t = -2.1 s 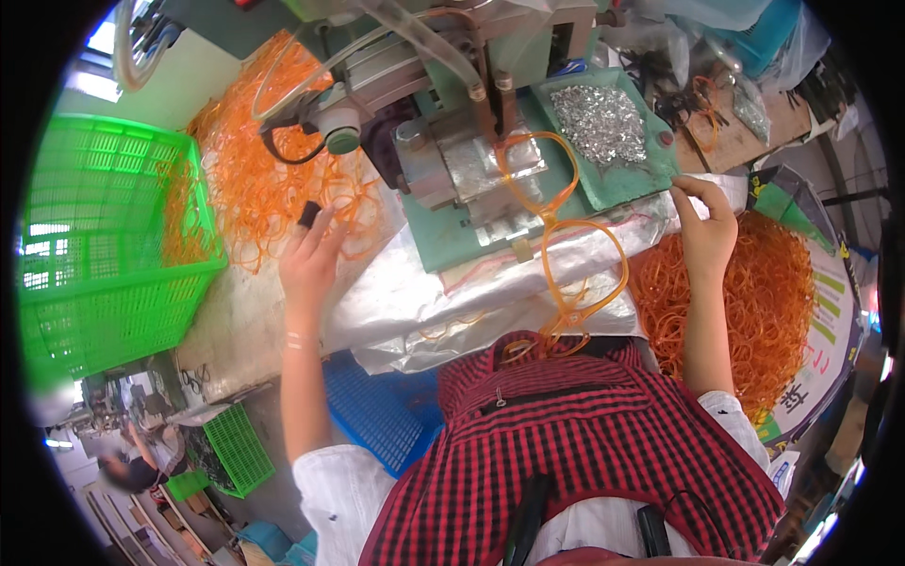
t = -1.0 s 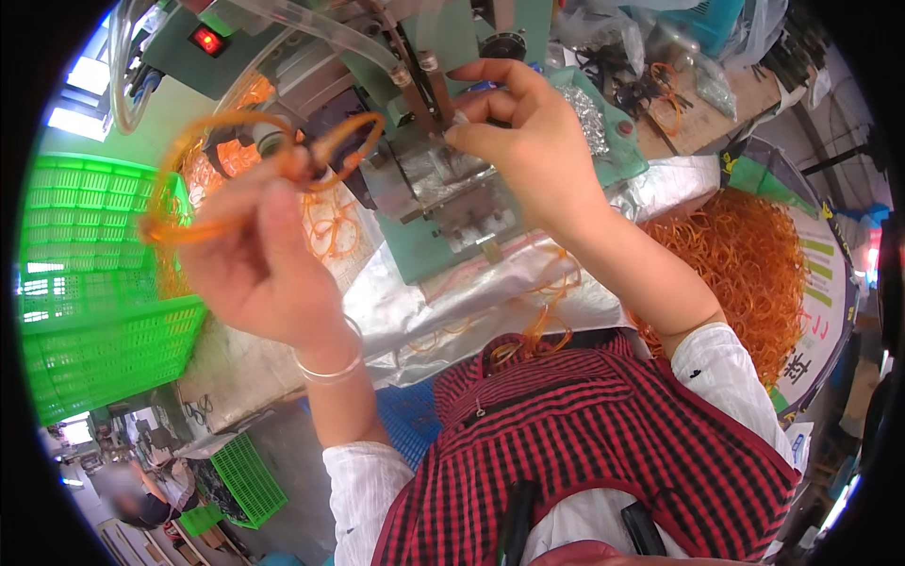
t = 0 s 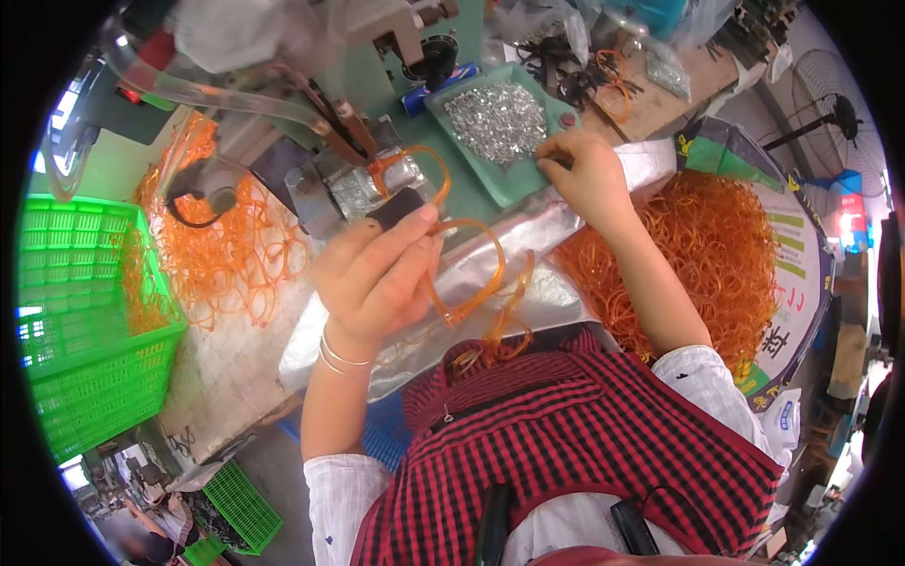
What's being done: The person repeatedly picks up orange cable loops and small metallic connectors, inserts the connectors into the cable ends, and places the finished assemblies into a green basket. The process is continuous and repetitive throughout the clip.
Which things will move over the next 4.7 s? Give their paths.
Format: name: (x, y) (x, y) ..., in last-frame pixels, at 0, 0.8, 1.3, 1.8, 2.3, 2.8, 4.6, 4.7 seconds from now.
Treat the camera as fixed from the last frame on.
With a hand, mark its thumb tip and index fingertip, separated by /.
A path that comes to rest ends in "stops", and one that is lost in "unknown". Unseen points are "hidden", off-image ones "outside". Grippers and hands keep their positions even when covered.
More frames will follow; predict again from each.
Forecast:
orange eyeglass frame: (441, 229) (465, 222) (465, 222) (442, 232) (489, 325) hidden hidden hidden
orange eyeglass frame: hidden hidden hidden (223, 268) (434, 236) (446, 226) hidden hidden
orange eyeglass frame: hidden hidden hidden hidden hidden hidden (225, 195) (245, 211)
left hand: (423, 242)/(426, 243) (200, 241)/(205, 240) (196, 262)/(197, 270) (217, 281)/(212, 280) (411, 252)/(407, 251) (436, 252)/(432, 247) (220, 218)/(192, 218) (252, 230)/(223, 228)
right hand: (541, 159)/(542, 150) (511, 136)/(505, 122) (562, 165)/(554, 149) (391, 155)/(387, 105) (482, 113)/(476, 68) (513, 151)/(515, 144) (388, 173)/(384, 110) (405, 176)/(392, 113)

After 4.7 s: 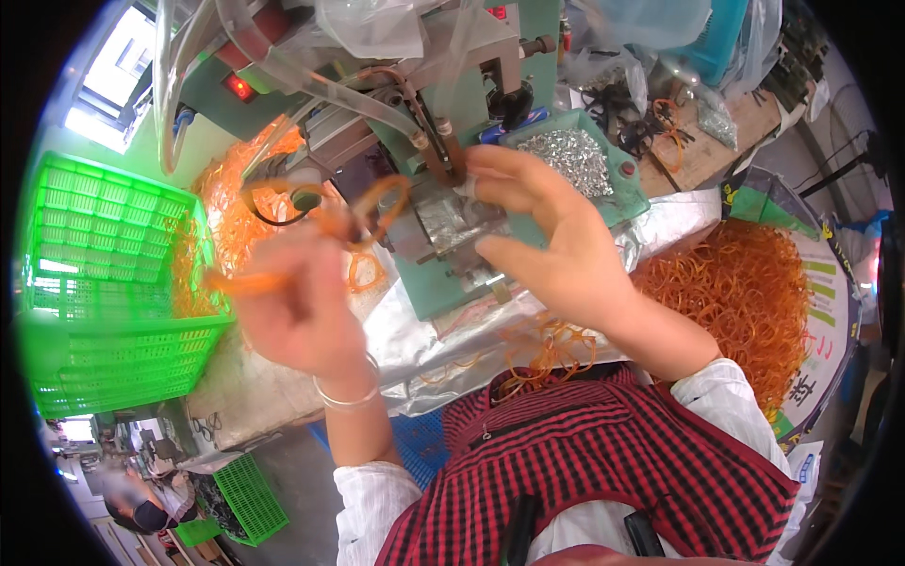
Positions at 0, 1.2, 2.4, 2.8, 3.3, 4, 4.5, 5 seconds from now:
orange eyeglass frame: (325, 224) (548, 247) (513, 267) (545, 342) hidden hidden hidden hidden
orange eyeglass frame: hidden (344, 276) (326, 282) (292, 182) (306, 170) (516, 270) (519, 256) (544, 246)
left hand: (351, 243)/(325, 237) (343, 294)/(343, 281) (317, 286)/(314, 282) (299, 208)/(269, 205) (306, 201)/(281, 199) (488, 293)/(494, 294) (509, 271)/(509, 273) (318, 284)/(325, 273)
right hand: (489, 213)/(479, 154) (580, 166)/(578, 157) (476, 196)/(475, 143) (457, 191)/(461, 142) (456, 193)/(471, 158) (564, 209)/(546, 180) (595, 208)/(588, 197) (595, 174)/(586, 161)

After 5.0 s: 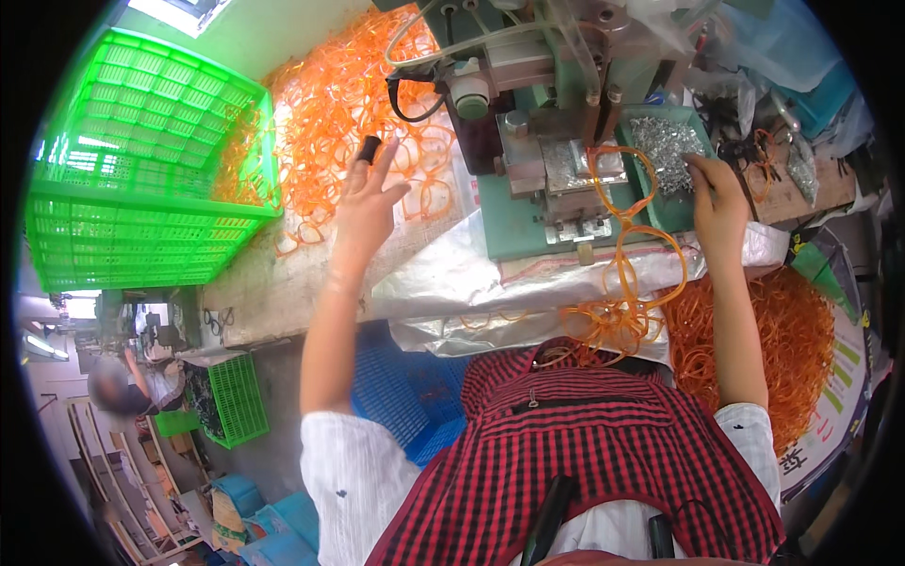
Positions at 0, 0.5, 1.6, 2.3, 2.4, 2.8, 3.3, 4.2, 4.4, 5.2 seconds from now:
orange eyeglass frame: (421, 195) (423, 182) (601, 187) (623, 215) (623, 220) (629, 221) (629, 221) (615, 224) (637, 313) hidden
orange eyeglass frame: hidden hidden hidden hidden hidden hidden hidden (401, 174) (424, 77) (609, 223)
left hand: (393, 191)/(404, 182) (432, 190)/(430, 188) (592, 159)/(594, 138) (618, 239)/(640, 229) (618, 238)/(639, 225) (547, 274)/(541, 250) (407, 125)/(394, 135) (383, 178)/(381, 174) (393, 103)/(391, 87) (598, 232)/(613, 233)
right hand: (697, 175)/(693, 161) (684, 178)/(684, 169) (645, 149)/(630, 117) (714, 164)/(716, 151) (692, 197)/(693, 188) (689, 197)/(690, 193) (683, 168)/(682, 158) (602, 147)/(611, 101) (597, 142)/(604, 93) (680, 203)/(684, 199)

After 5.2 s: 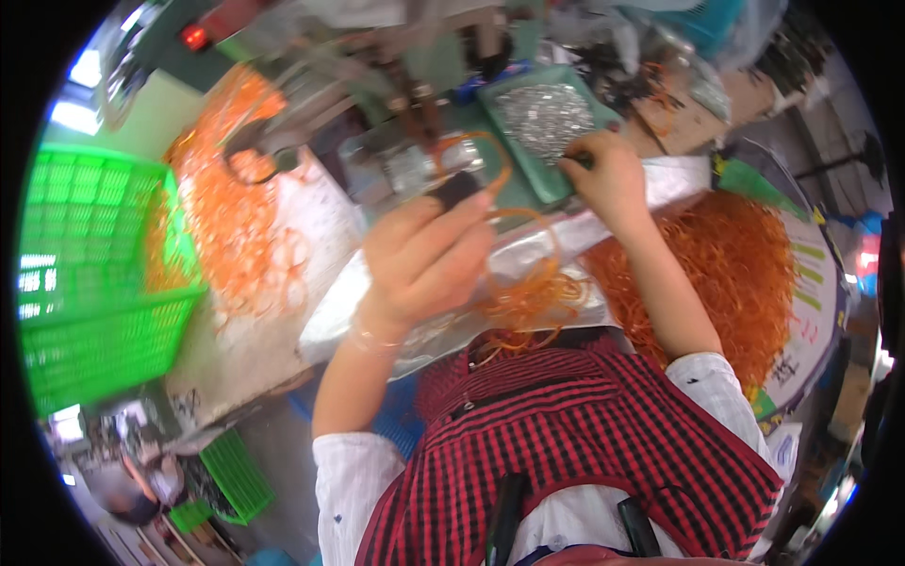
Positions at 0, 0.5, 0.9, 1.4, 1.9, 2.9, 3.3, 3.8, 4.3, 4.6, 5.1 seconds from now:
orange eyeglass frame: (498, 209) (513, 205) (513, 205) (495, 216) (531, 299) hidden hidden hidden hidden hidden hidden
orange eyeglass frame: hidden hidden (272, 258) (298, 236) (237, 139) (500, 205) (498, 211) (498, 211) (498, 211) (490, 214) (540, 282)
orange eyeglass frame: hidden hidden hidden hidden hidden hidden hidden (312, 242) (306, 229) (317, 243) (365, 216)
left hand: (475, 228)/(484, 227) (187, 302)/(177, 297) (242, 236)/(241, 249) (283, 231)/(282, 235) (219, 153)/(204, 148) (488, 216)/(490, 219) (301, 264)/(295, 260) (320, 238)/(317, 240) (299, 231)/(295, 232) (300, 246)/(296, 242) (357, 237)/(351, 234)
right hand: (576, 163)/(580, 158) (573, 132)/(571, 119) (613, 155)/(611, 142) (456, 135)/(461, 82) (437, 140)/(444, 81) (579, 162)/(579, 155) (598, 144)/(597, 140) (563, 119)/(560, 110) (512, 130)/(502, 92) (455, 134)/(456, 82) (479, 157)/(465, 94)

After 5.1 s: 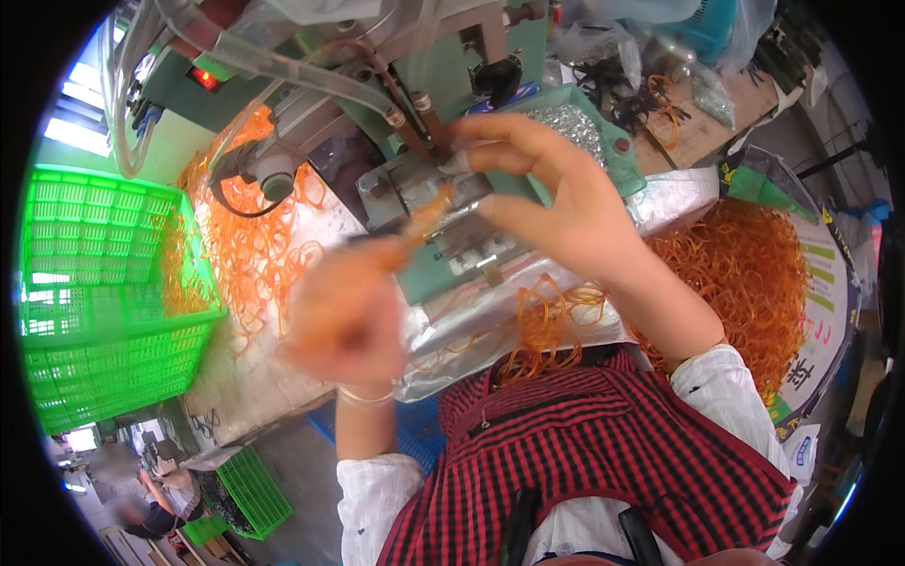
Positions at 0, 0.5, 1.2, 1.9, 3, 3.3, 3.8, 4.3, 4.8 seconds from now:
orange eyeglass frame: (382, 255) (500, 237) (506, 243) (506, 243) hidden hidden hidden hidden hidden
orange eyeglass frame: hidden hidden hidden (236, 255) (517, 243) (513, 238) (503, 242) stops
orange eyeglass frame: hidden hidden hidden hidden hidden hidden hidden (294, 263) (283, 239)
left hand: (375, 273)/(370, 271) (487, 248)/(494, 251) (279, 295)/(268, 298) (214, 252)/(225, 250) (497, 264)/(510, 267) (495, 248)/(501, 250) (485, 295)/(476, 278) (292, 274)/(292, 270) (300, 256)/(299, 253)
right hand: (489, 188)/(472, 124) (554, 167)/(550, 152) (515, 121)/(511, 109) (549, 170)/(537, 147) (579, 193)/(566, 176) (598, 149)/(592, 132) (575, 169)/(579, 167) (570, 129)/(564, 120) (508, 149)/(497, 125)

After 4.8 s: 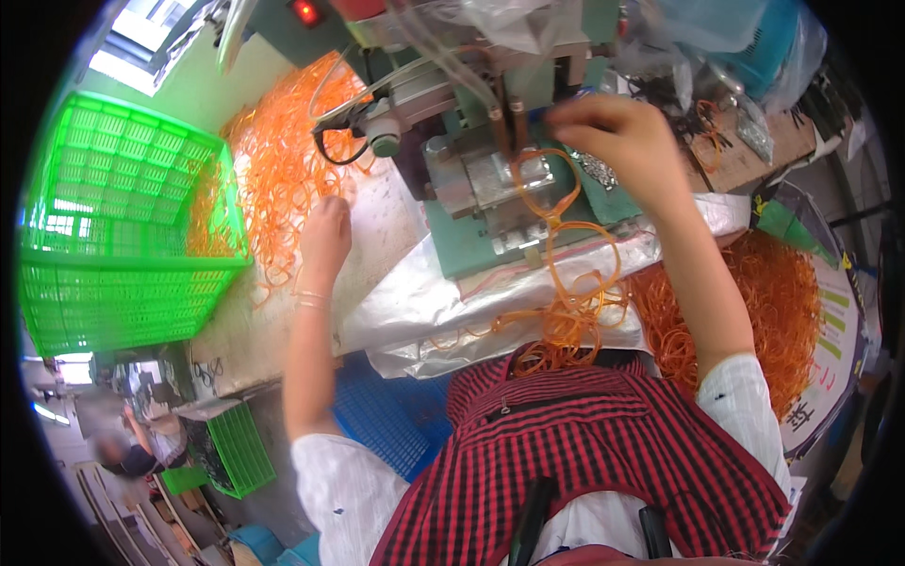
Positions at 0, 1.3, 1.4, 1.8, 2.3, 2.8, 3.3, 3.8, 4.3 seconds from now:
orange eyeglass frame: (325, 198) (568, 221) (568, 220) (561, 223) (561, 223) (561, 223) (561, 223) hidden hidden
orange eyeglass frame: hidden hidden hidden hidden (326, 240) (330, 209) (339, 114) (559, 224) (578, 224)
left hand: (338, 218)/(338, 215) (546, 233)/(553, 232) (545, 233)/(553, 231) (307, 271)/(296, 262) (304, 221)/(300, 229) (324, 194)/(322, 199) (332, 134)/(312, 133) (536, 238)/(551, 239) (550, 257)/(553, 249)
right hand: (567, 142)/(559, 119) (630, 185)/(629, 180) (626, 184)/(626, 182) (640, 152)/(636, 138) (674, 192)/(672, 178) (549, 141)/(548, 101) (511, 148)/(518, 98) (632, 204)/(616, 186) (626, 193)/(630, 189)

